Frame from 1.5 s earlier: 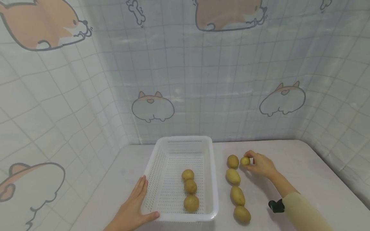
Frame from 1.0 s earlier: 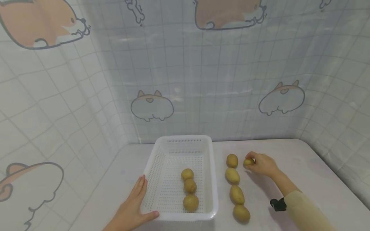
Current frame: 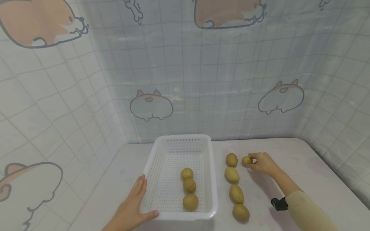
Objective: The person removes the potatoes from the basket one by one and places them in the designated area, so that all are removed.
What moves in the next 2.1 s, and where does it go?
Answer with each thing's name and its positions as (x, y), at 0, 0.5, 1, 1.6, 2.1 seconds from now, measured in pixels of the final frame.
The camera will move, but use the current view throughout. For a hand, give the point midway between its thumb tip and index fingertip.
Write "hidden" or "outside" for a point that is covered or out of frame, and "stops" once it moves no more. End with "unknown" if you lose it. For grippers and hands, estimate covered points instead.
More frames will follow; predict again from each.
right hand: (245, 162) (243, 156) (232, 147) (217, 145) (204, 145)

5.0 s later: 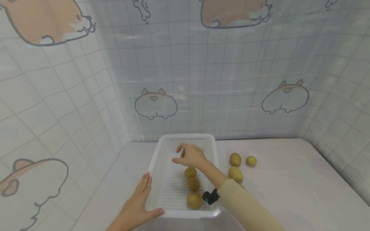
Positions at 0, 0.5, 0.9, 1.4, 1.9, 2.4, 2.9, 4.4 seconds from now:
round yellow potato: (191, 172) (191, 172) (191, 174) (186, 172) (174, 158) (169, 147) (172, 143) (205, 137)
right hand: (170, 158) (182, 172) (183, 175) (182, 174) (168, 160) (162, 148) (165, 145) (199, 138)

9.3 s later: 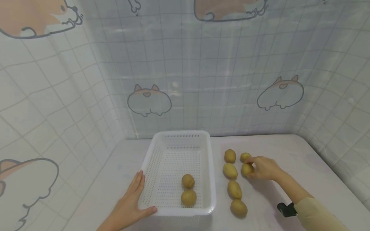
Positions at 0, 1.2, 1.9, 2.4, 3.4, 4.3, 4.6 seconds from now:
left hand: (144, 192) (144, 192) (144, 193) (144, 193) (144, 194) (137, 197) (138, 196)
right hand: (243, 172) (237, 154) (217, 153) (206, 154) (179, 157) (155, 162) (152, 165)

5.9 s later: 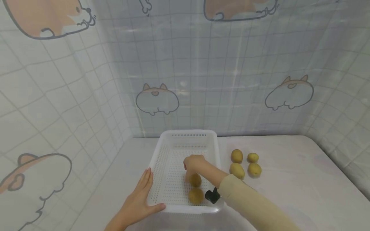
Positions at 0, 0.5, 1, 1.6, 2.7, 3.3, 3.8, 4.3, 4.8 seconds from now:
round brownish potato: (195, 180) (196, 180) (187, 171) (186, 161) (204, 152) (217, 150) (228, 149) (239, 150) (250, 151)
right hand: (182, 178) (191, 181) (183, 173) (180, 164) (197, 155) (211, 152) (221, 152) (233, 153) (244, 154)

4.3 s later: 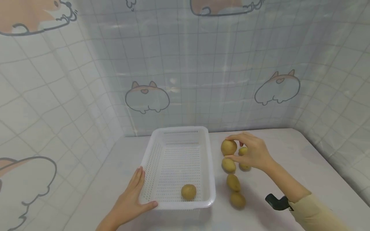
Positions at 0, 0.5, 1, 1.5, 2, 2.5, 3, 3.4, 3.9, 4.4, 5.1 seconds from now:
round brownish potato: (229, 147) (240, 148) (247, 149) (254, 151) (259, 155) (254, 163) (250, 175) (249, 175) stops
right hand: (223, 150) (234, 150) (242, 152) (250, 154) (254, 157) (249, 166) (245, 178) (244, 178) (244, 177) (245, 172) (226, 158)

